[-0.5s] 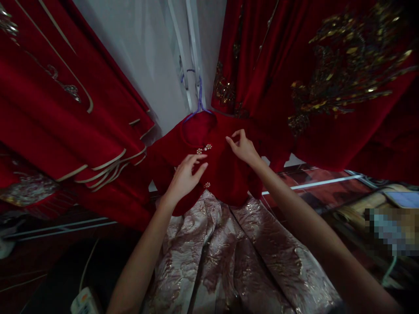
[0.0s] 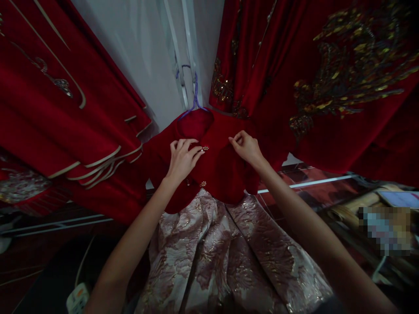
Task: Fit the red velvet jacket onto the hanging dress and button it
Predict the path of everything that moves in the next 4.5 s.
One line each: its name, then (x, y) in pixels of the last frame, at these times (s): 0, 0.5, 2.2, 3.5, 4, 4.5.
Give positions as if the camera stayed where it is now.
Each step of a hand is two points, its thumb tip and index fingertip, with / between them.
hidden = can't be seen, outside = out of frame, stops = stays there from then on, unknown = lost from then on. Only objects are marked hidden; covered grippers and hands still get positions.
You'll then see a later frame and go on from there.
red velvet jacket: (207, 162) (205, 163) (201, 165) (202, 164) (201, 165) (203, 170)
right hand: (231, 139)/(235, 142) (206, 140)/(211, 141) (211, 158)/(207, 147) (210, 158)/(206, 147) (209, 155)/(208, 151) (211, 161)/(225, 134)

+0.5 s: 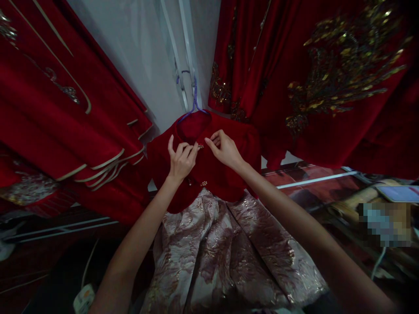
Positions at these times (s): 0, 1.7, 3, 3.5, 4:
right hand: (206, 140)/(211, 141) (211, 158)/(207, 147) (211, 158)/(207, 147) (210, 155)/(208, 151) (212, 160)/(225, 134)

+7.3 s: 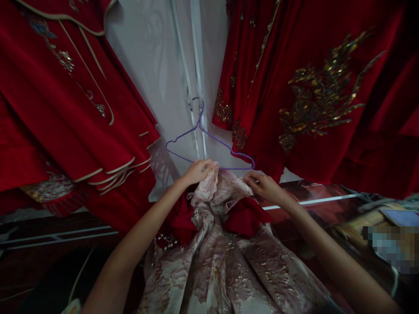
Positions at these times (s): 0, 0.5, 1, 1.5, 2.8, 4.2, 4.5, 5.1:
left hand: (214, 164)/(214, 168) (213, 171)/(212, 173) (224, 169)/(224, 170) (222, 170)/(221, 170) (224, 169)/(223, 170) (154, 162)/(155, 160) (172, 150)/(172, 147) (176, 196)/(174, 197)
right hand: (247, 178)/(245, 181) (267, 161)/(266, 162) (252, 134)/(249, 137) (263, 147)/(268, 145) (242, 144)/(241, 140) (236, 143)/(237, 143) stops

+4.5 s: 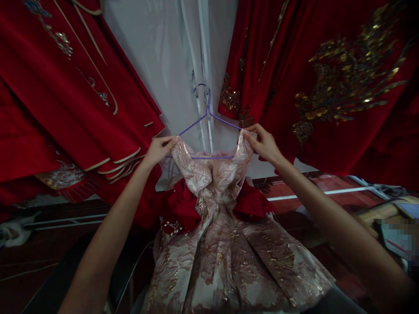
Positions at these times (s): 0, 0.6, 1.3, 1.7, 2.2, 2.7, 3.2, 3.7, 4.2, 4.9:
red velvet jacket: (216, 206) (212, 207) (204, 181) (214, 162) (208, 167) (213, 162) (215, 163) (222, 165) (215, 166) (216, 166)
left hand: (177, 140)/(177, 138) (182, 187)/(179, 187) (162, 136)/(162, 138) (189, 117)/(190, 119) (187, 143)/(178, 124) (188, 136)/(184, 133) (185, 140)/(182, 136) (186, 143)/(182, 135) (195, 156)/(191, 151) (207, 167)/(208, 163)
right hand: (245, 134)/(245, 134) (244, 135)/(243, 134) (248, 131)/(248, 131) (241, 130)/(244, 136) (222, 141)/(227, 141) (247, 120)/(256, 118) (262, 134)/(267, 131) (207, 148)/(213, 150) (220, 157)/(223, 153) (214, 162)/(213, 158)

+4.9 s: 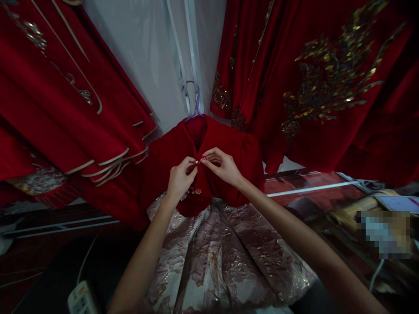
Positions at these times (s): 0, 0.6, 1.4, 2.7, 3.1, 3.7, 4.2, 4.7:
left hand: (198, 167)/(198, 163) (200, 165)/(203, 163) (207, 162)/(209, 162) (198, 170)/(205, 173) (176, 178)/(179, 176) (183, 176)/(184, 173) (184, 178)/(185, 175) (197, 199)/(197, 191)
right hand: (203, 162)/(203, 158) (204, 161)/(200, 157) (209, 172)/(203, 147) (200, 195)/(206, 188) (186, 186)/(190, 180) (188, 177)/(194, 176) (188, 174)/(192, 175) (207, 193)/(203, 189)

